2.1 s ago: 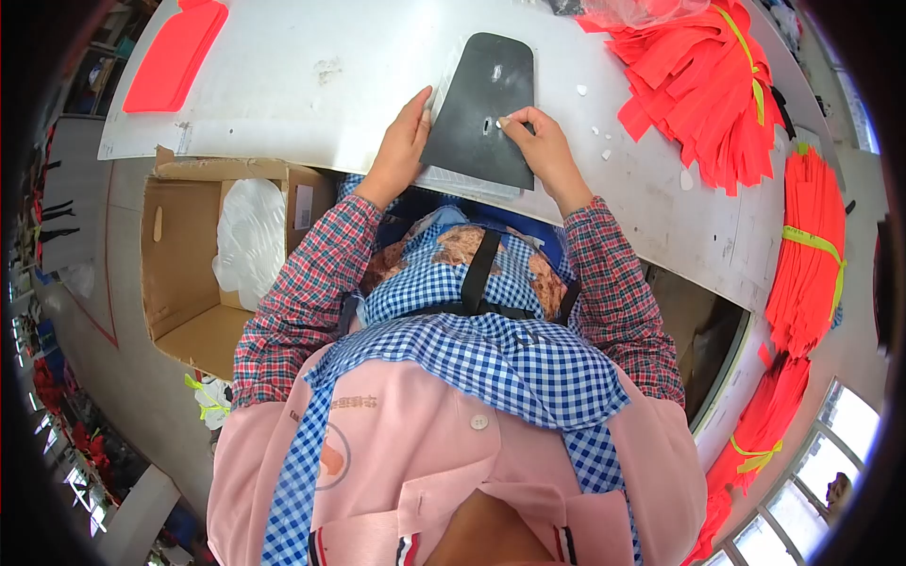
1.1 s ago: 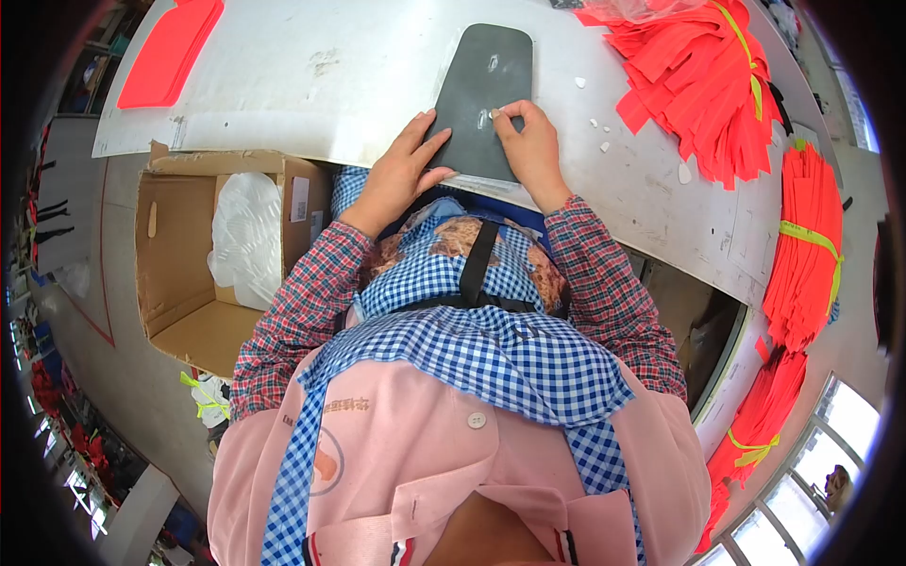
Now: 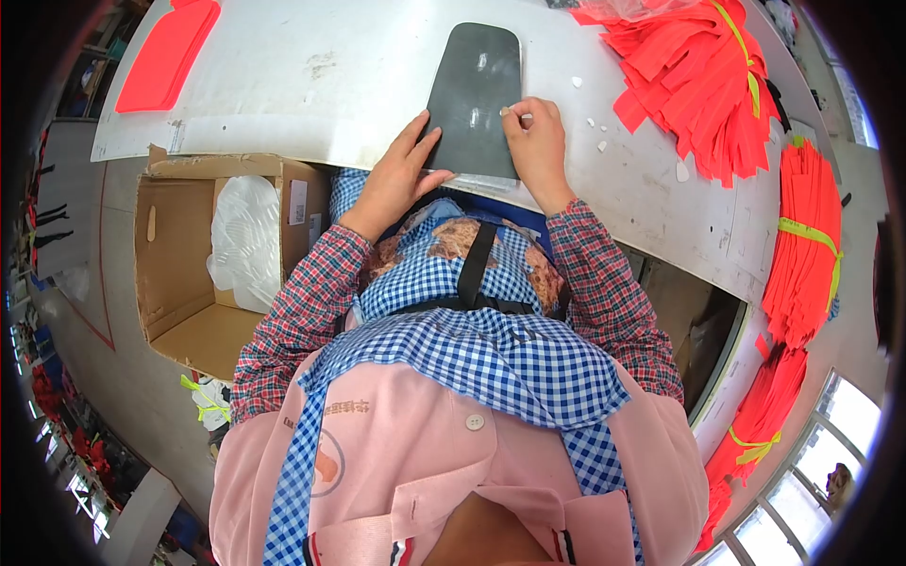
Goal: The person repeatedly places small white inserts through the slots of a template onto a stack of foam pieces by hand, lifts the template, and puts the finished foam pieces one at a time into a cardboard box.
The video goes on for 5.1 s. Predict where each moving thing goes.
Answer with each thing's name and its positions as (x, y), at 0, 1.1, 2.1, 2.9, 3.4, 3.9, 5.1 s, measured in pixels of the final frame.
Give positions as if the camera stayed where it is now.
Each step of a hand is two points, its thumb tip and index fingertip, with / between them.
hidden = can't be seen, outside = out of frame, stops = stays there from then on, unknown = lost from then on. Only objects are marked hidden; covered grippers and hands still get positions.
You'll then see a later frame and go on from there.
small white chalk piece: (504, 110) (508, 117) (498, 119) (507, 114) (507, 114) (478, 112) (482, 74)
left hand: (448, 175)/(438, 128) (444, 175)/(436, 128) (462, 118)/(461, 83) (462, 122)/(463, 90) (460, 122)/(461, 89) stops
right hand: (507, 113)/(514, 115) (511, 120)/(516, 122) (501, 122)/(508, 128) (510, 117)/(518, 119) (511, 118)/(518, 117) (482, 114)/(489, 116) (483, 71)/(487, 79)

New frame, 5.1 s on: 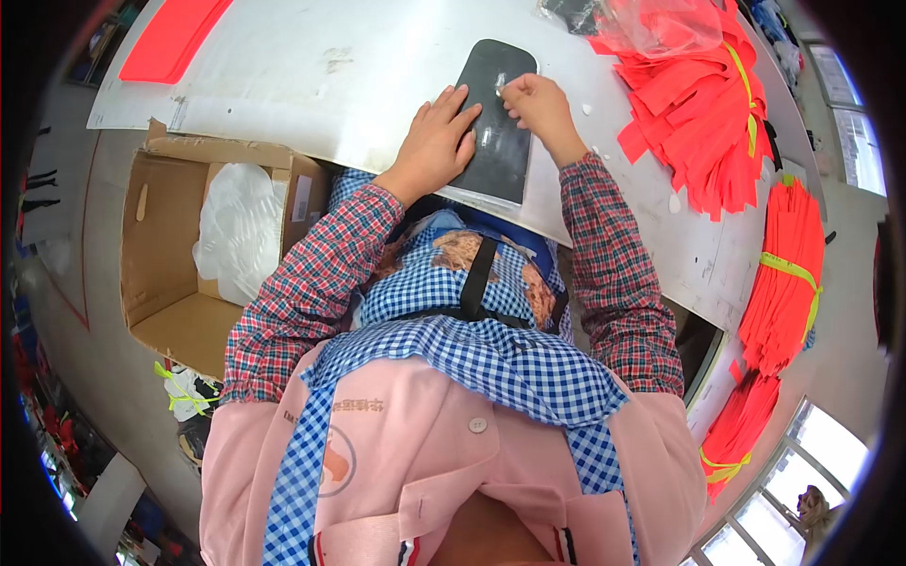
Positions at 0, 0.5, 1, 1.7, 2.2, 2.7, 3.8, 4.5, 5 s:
dark slotted template: (491, 122) (491, 122) (491, 122) (491, 122) (494, 119) (496, 116) (526, 142) (511, 148) (511, 149)
small white chalk piece: (500, 92) (498, 86) (500, 82) (521, 104) (523, 104) (505, 120) (549, 151) (539, 154) (535, 158)
thin white foam piece: hidden hidden hidden hidden hidden hidden (495, 123) (486, 109) (225, 142)
right hand: (502, 89)/(504, 97) (497, 76)/(508, 86) (497, 75)/(509, 81) (523, 104)/(529, 109) (526, 104)/(532, 109) (510, 121)/(514, 124) (551, 151)/(534, 150) (545, 157)/(531, 158) (540, 160)/(529, 161)

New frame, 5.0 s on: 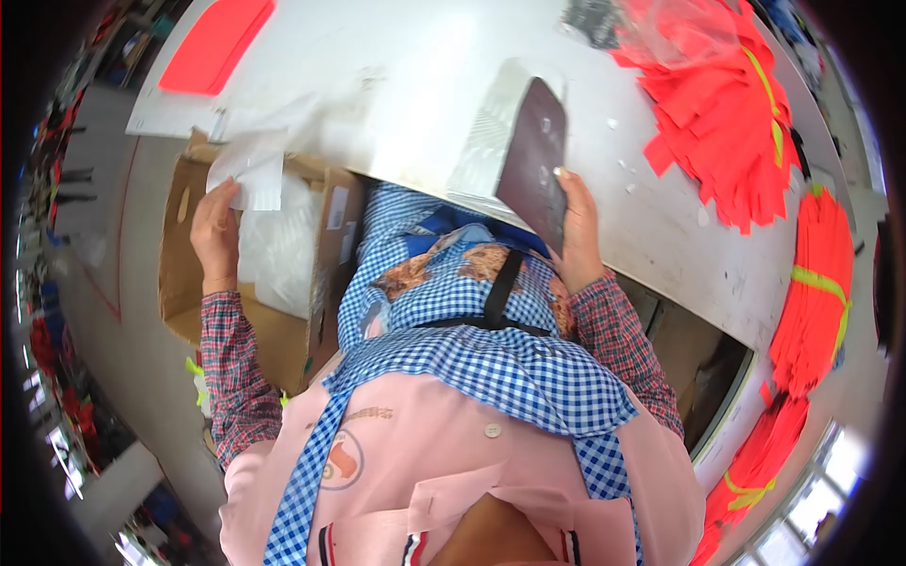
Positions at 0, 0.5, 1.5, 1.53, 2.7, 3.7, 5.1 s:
dark slotted template: (535, 163) (538, 163) (542, 177) (543, 176) (575, 164) (537, 144) (513, 135)
small white chalk piece: (558, 171) (554, 174) (560, 190) (559, 188) (602, 175) (567, 142) (553, 142)
thin white foam piece: (263, 153) (269, 224) (271, 234) stops
left hand: (227, 205)/(236, 184) (299, 251)/(301, 244) (344, 188)/(343, 174) (358, 187)/(357, 172) (496, 194)/(466, 129) (444, 148)/(438, 128) (466, 165)/(453, 145)
right hand: (563, 173)/(552, 174) (558, 174)/(541, 170) (567, 188)/(548, 193) (567, 187)/(548, 192) (606, 176)/(596, 176) (567, 143)/(567, 149) (554, 144)/(557, 147)

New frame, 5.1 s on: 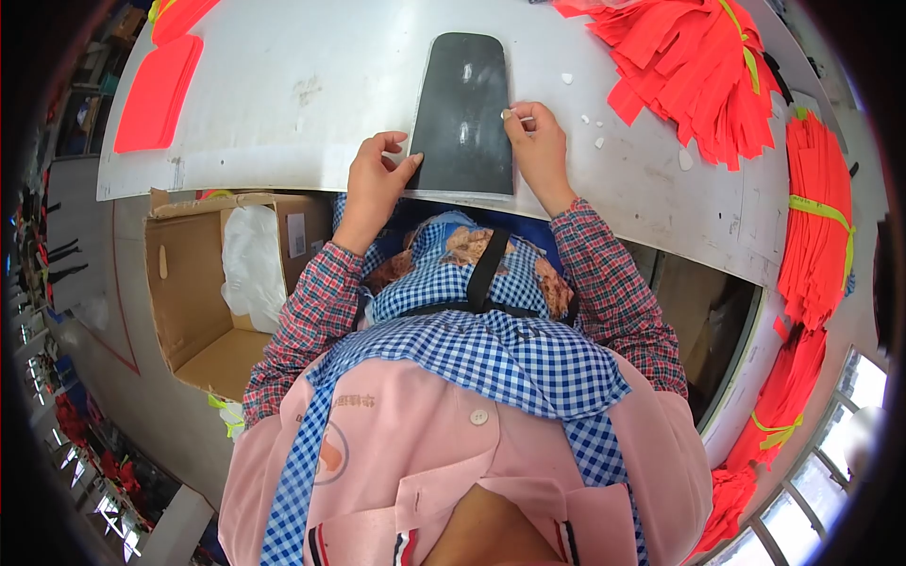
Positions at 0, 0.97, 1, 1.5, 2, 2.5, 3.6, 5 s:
dark slotted template: (463, 115) (462, 114) (462, 115) (462, 115) (462, 115) (462, 115) (462, 115) (542, 106)
small white chalk piece: (505, 113) (511, 114) (514, 112) (486, 128) (461, 129) (459, 133) (463, 80) (567, 101)
left hand: (418, 157)/(402, 139) (451, 167)/(422, 117) (450, 161)/(422, 113) (446, 115)/(447, 84) stops
right hand: (507, 115)/(512, 116) (511, 115)/(517, 115) (512, 115)/(519, 115) (487, 130)/(488, 135) (462, 129)/(473, 130) (461, 137)/(474, 138) (461, 72)/(477, 75) (568, 101)/(558, 104)

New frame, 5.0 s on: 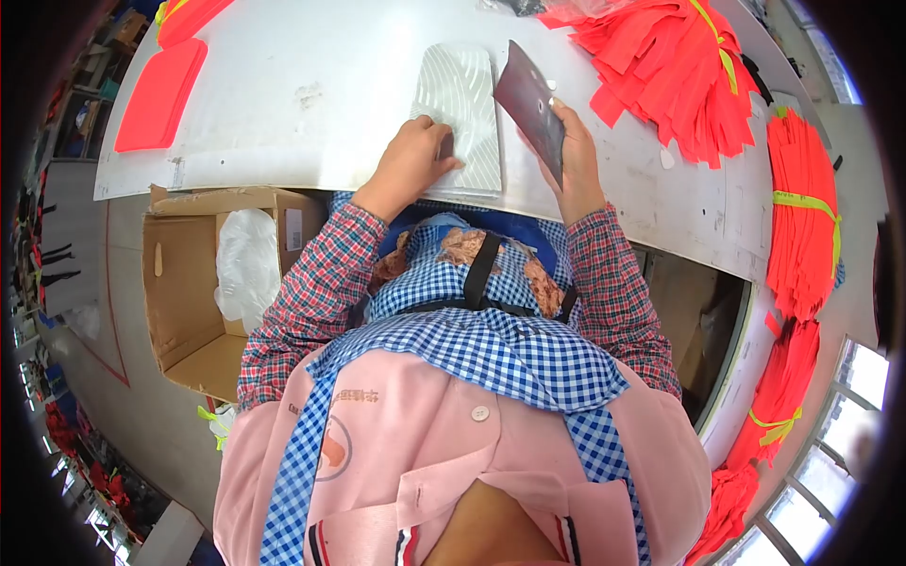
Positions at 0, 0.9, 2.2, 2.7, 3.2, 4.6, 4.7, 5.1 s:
dark slotted template: (529, 109) (476, 153) (485, 151) (491, 153) (489, 152) (482, 133) (484, 129) (463, 120)
small white chalk piece: (552, 102) (492, 146) (505, 148) (508, 147) (506, 148) (514, 138) (511, 121) (473, 111)
thin white foam piece: (459, 119) (446, 118) (145, 193) (239, 261) (247, 264) stops
left hand: (454, 156)/(448, 133) (440, 137)/(443, 131) (117, 254)/(115, 250) (209, 268)/(212, 267) (245, 210)/(242, 216) (496, 178)/(498, 169) (424, 129)/(427, 116) (444, 187)/(435, 136)
right hand: (553, 102)/(544, 105) (497, 147)/(480, 148) (509, 148)/(501, 150) (509, 146)/(494, 148) (511, 148)/(497, 149) (516, 139)/(511, 141) (513, 122)/(509, 128) (474, 113)/(481, 113)

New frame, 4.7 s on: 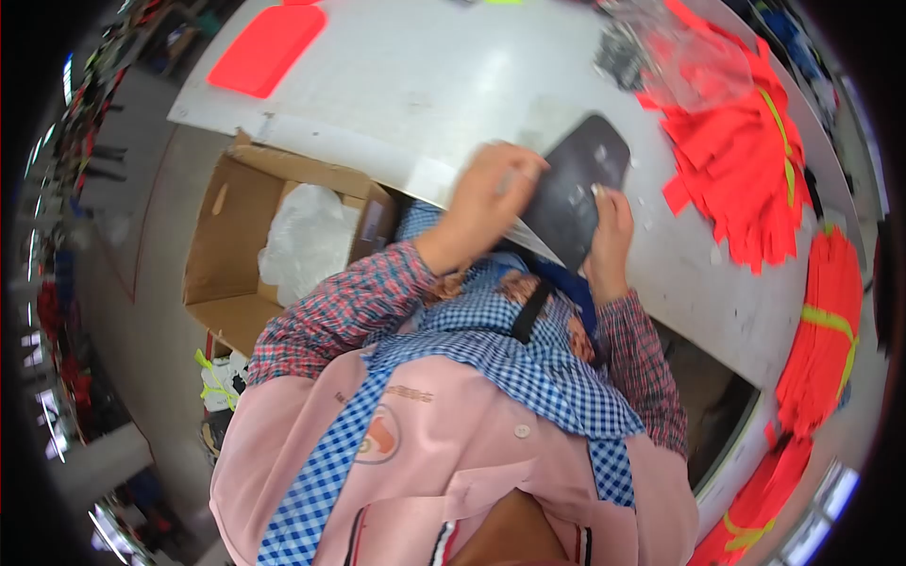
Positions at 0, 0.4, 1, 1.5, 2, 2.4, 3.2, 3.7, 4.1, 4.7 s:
dark slotted template: (573, 188) (553, 174) (549, 168) stops
small white chalk piece: (596, 188) (565, 168) (581, 178) (583, 187) (583, 183) (580, 182) (542, 186) (540, 189) (554, 149) (555, 138)
left hand: (532, 174)/(535, 164) (522, 229)/(528, 181) (514, 228)/(523, 195) (522, 218)/(523, 177) (540, 182)/(539, 148) (539, 181)/(538, 150) (527, 177)/(538, 151) stops
right hand: (598, 190)/(592, 194) (565, 170)/(570, 172) (582, 180)/(586, 185) (584, 189)/(586, 195) (584, 186)/(586, 190) (582, 185)/(585, 188) (547, 178)/(551, 183) (544, 181)/(550, 186) (555, 152)/(557, 157) (556, 132)/(563, 139)

